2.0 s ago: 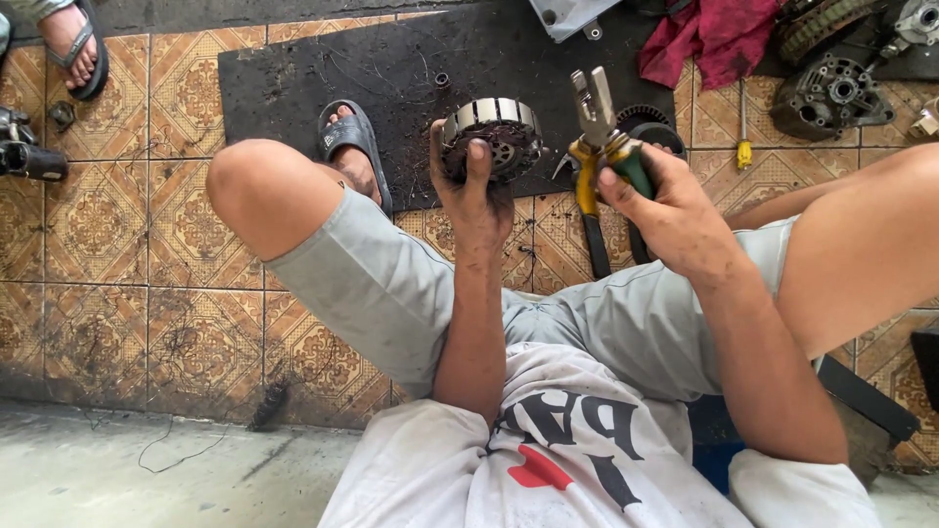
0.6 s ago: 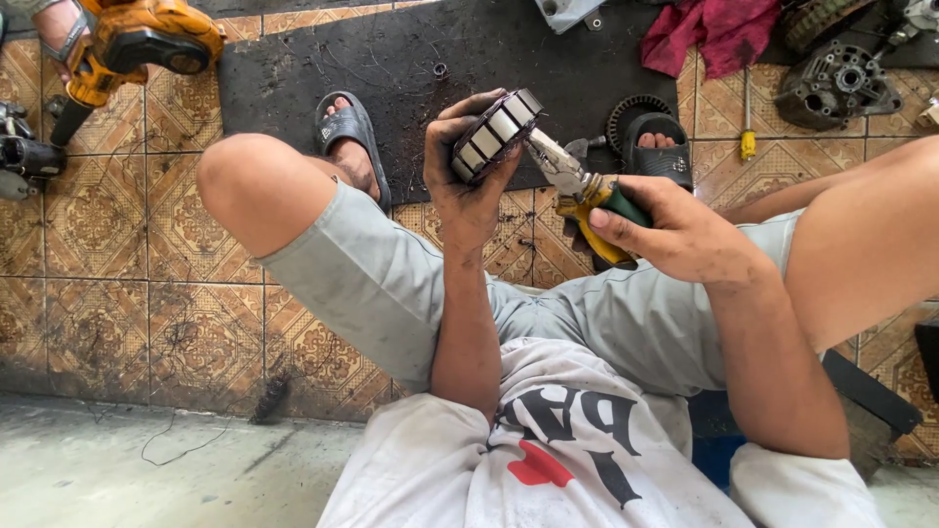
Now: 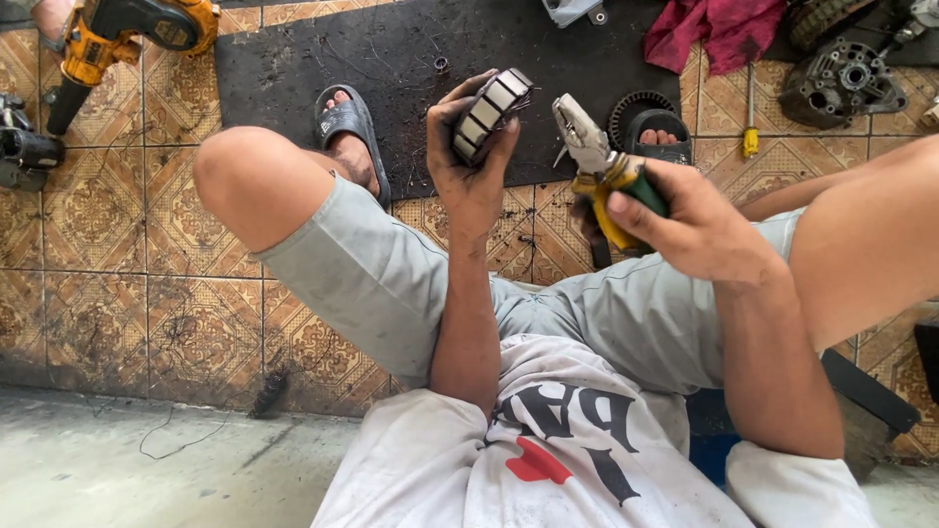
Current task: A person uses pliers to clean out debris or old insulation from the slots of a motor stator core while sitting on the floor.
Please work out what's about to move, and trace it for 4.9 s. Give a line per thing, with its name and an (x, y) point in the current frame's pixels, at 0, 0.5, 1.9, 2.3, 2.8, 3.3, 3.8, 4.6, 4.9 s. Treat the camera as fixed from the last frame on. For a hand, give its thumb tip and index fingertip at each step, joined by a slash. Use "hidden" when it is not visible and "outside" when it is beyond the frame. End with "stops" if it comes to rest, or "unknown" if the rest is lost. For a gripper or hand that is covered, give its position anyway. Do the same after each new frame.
round metal stator core: (491, 114) (505, 125) (499, 125) (500, 126) (504, 126) (504, 126) (507, 124) (516, 153) (528, 163)
green and yellow handled pliers: (605, 169) (592, 176) (591, 177) (594, 180) (600, 180) (596, 180) (593, 179) (599, 184) (631, 168)
left hand: (511, 124)/(477, 111) (523, 137)/(490, 121) (519, 135)/(486, 125) (521, 137)/(487, 124) (523, 137)/(489, 124) (523, 137)/(489, 123) (532, 133)/(503, 117) (535, 171)/(521, 138) (547, 178)/(530, 141)
right hand: (608, 204)/(623, 221) (595, 201)/(600, 222) (591, 202)/(609, 230) (592, 205)/(607, 227) (591, 210)/(613, 233) (587, 210)/(615, 226) (580, 205)/(610, 212) (614, 203)/(589, 217) (627, 208)/(664, 201)

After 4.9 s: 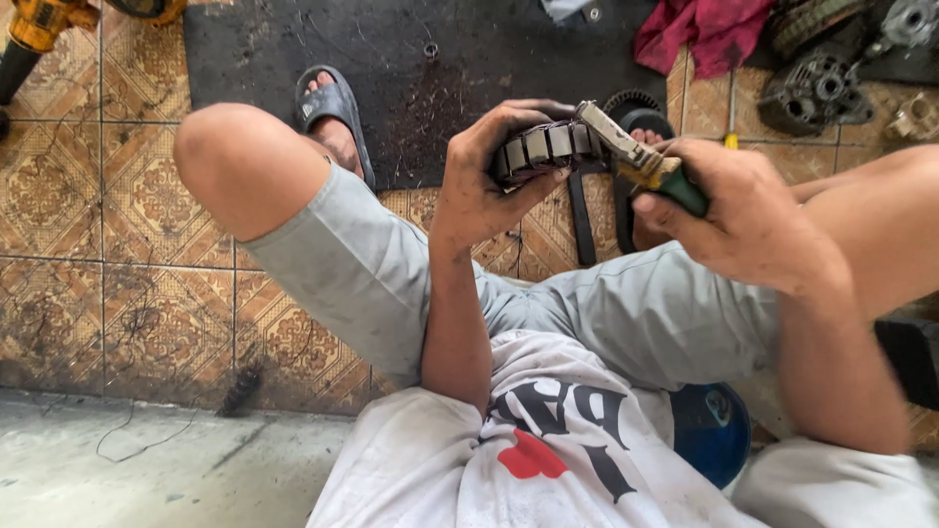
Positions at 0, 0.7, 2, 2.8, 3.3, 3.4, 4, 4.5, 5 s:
round metal stator core: (547, 151) (562, 142) (556, 137) (577, 154) (545, 122) (540, 121) (531, 115) (546, 126) (534, 118)
green and yellow handled pliers: (644, 163) (650, 142) (657, 149) (679, 113) (672, 116) (664, 126) (649, 183) (638, 196) (632, 175)
left hand: (566, 168)/(550, 129) (603, 171)/(568, 128) (603, 167)/(559, 127) (611, 184)/(583, 132) (559, 146)/(530, 102) (545, 143)/(522, 100) (512, 146)/(492, 95) (528, 159)/(512, 105) (541, 152)/(500, 107)
right hand: (638, 203)/(675, 198) (634, 177)/(679, 146) (652, 181)/(685, 158) (668, 148)/(690, 97) (674, 143)/(706, 144) (662, 155)/(699, 159) (673, 219)/(617, 196) (656, 224)/(623, 235) (642, 210)/(645, 223)

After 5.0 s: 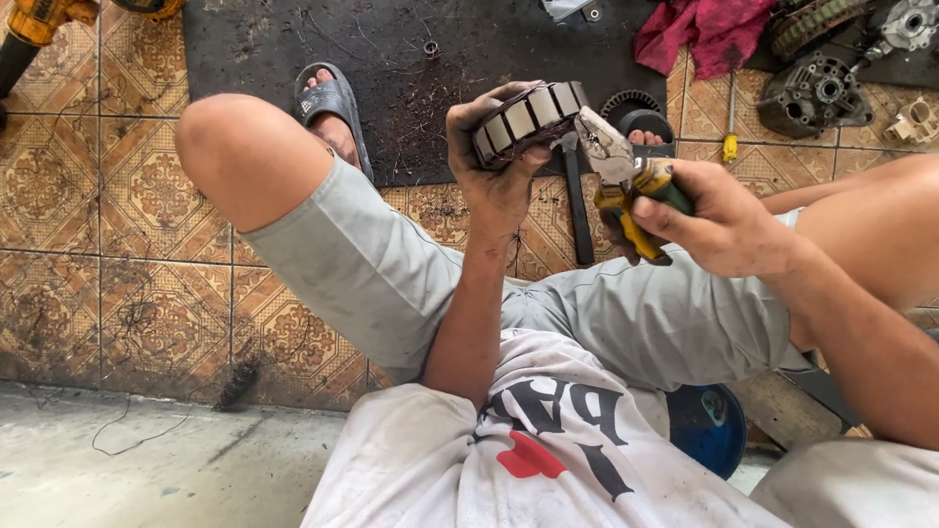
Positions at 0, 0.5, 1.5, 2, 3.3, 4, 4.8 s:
round metal stator core: (530, 122) (533, 128) (520, 106) (555, 118) (557, 146) (566, 135) (582, 184)
green and yellow handled pliers: (628, 179) (642, 205) (662, 127) (682, 93) (639, 191) (609, 192) (663, 177)
left hand: (537, 157)/(496, 111) (529, 143)/(512, 99) (517, 106)/(502, 93) (540, 112)/(504, 93) (557, 126)/(586, 81) (566, 134)/(593, 98) (614, 242)/(615, 147)
right hand: (637, 214)/(641, 227) (672, 220)/(643, 242) (661, 155)/(682, 123) (664, 115)/(705, 91) (648, 192)/(663, 189) (593, 215)/(612, 228) (655, 201)/(631, 196)

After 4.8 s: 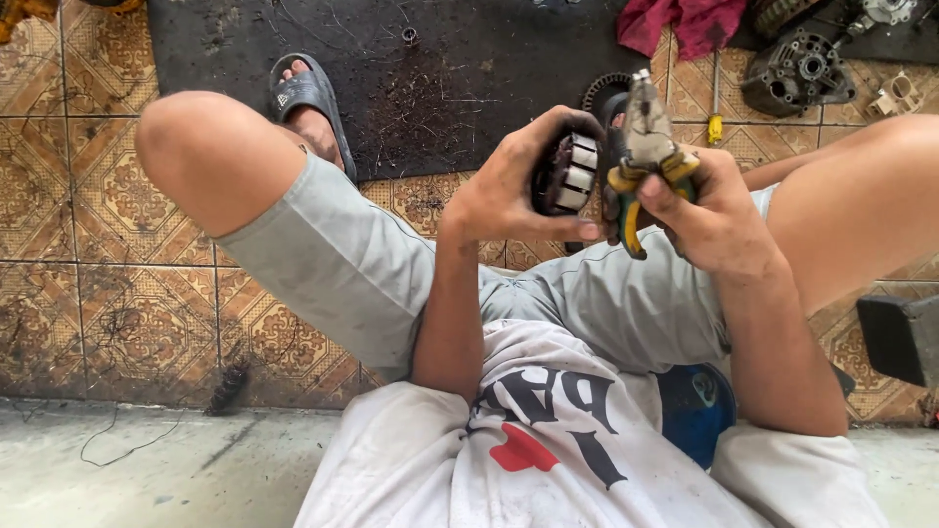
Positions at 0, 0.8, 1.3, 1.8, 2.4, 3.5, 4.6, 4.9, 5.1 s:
round metal stator core: (568, 173) (545, 143) (540, 113) (517, 97) (520, 99) (536, 104) (548, 135) (551, 142) (561, 184)
green and yellow handled pliers: (650, 164) (614, 159) (614, 180) (617, 171) (659, 129) (638, 142) (626, 150) (627, 156) (624, 191)
left hand: (601, 232)/(600, 135) (578, 179)/(544, 89) (586, 152)/(523, 71) (566, 127)/(464, 69) (576, 123)/(482, 72) (587, 144)/(482, 72) (573, 180)/(563, 96) (576, 190)/(576, 103) (579, 261)/(610, 125)
right hand: (642, 189)/(617, 184) (608, 181)/(627, 156) (608, 197)/(613, 215) (599, 192)/(643, 205) (639, 145)/(658, 153) (628, 160)/(626, 169) (617, 175)/(633, 138) (610, 181)/(641, 167) (619, 201)/(624, 225)

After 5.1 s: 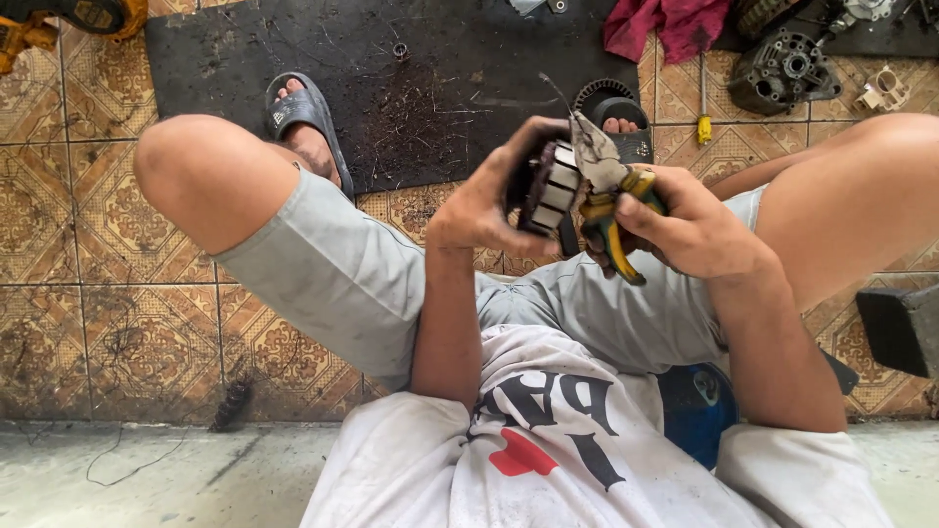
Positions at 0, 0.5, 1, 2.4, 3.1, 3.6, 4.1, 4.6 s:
round metal stator core: (547, 188) (497, 115) (509, 128) (537, 152) (530, 154) (520, 170) (533, 162) (501, 120)
green and yellow handled pliers: (609, 192) (637, 154) (595, 155) (619, 141) (600, 187) (593, 192) (608, 172) (619, 176)
left hand: (569, 263)/(592, 129) (537, 134)/(493, 92) (539, 147)/(514, 88) (555, 157)/(541, 104) (544, 211)/(559, 116) (487, 203)/(554, 161) (541, 215)/(565, 127) (541, 133)/(504, 92)
right hand: (604, 203)/(611, 226) (639, 172)/(614, 177) (585, 182)/(607, 171) (634, 174)/(629, 127) (594, 207)/(587, 200) (576, 209)/(579, 214) (597, 198)/(619, 185) (609, 200)/(597, 185)

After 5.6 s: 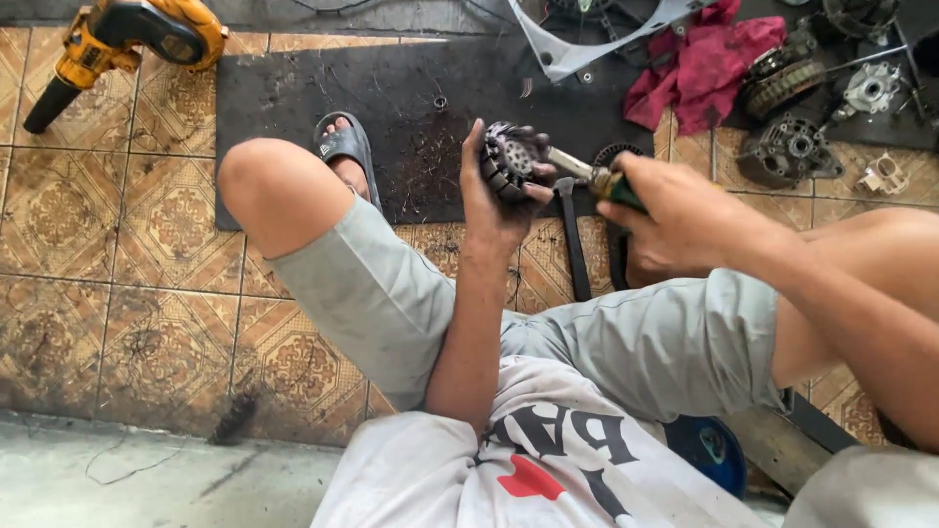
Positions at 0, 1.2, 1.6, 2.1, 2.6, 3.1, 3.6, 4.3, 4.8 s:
round metal stator core: (514, 161) (552, 193) (537, 172) (525, 162) (527, 165) (527, 164) (520, 173) (564, 198) (532, 176)
green and yellow handled pliers: (602, 180) (607, 177) (613, 174) (602, 167) (595, 166) (592, 170) (586, 190) (662, 119) (603, 176)
left hand: (480, 116)/(528, 132) (583, 228)/(572, 166) (541, 148)/(545, 131) (516, 137)/(491, 148) (529, 140)/(495, 145) (531, 140)/(501, 138) (499, 132)/(528, 150) (549, 161)/(588, 164) (523, 142)/(530, 142)
right hand: (610, 222)/(620, 188) (603, 208)/(612, 178) (606, 205)/(615, 179) (605, 197)/(612, 162) (601, 193)/(608, 158) (598, 197)/(608, 162) (580, 216)/(594, 187) (649, 132)/(664, 124) (611, 213)/(614, 180)

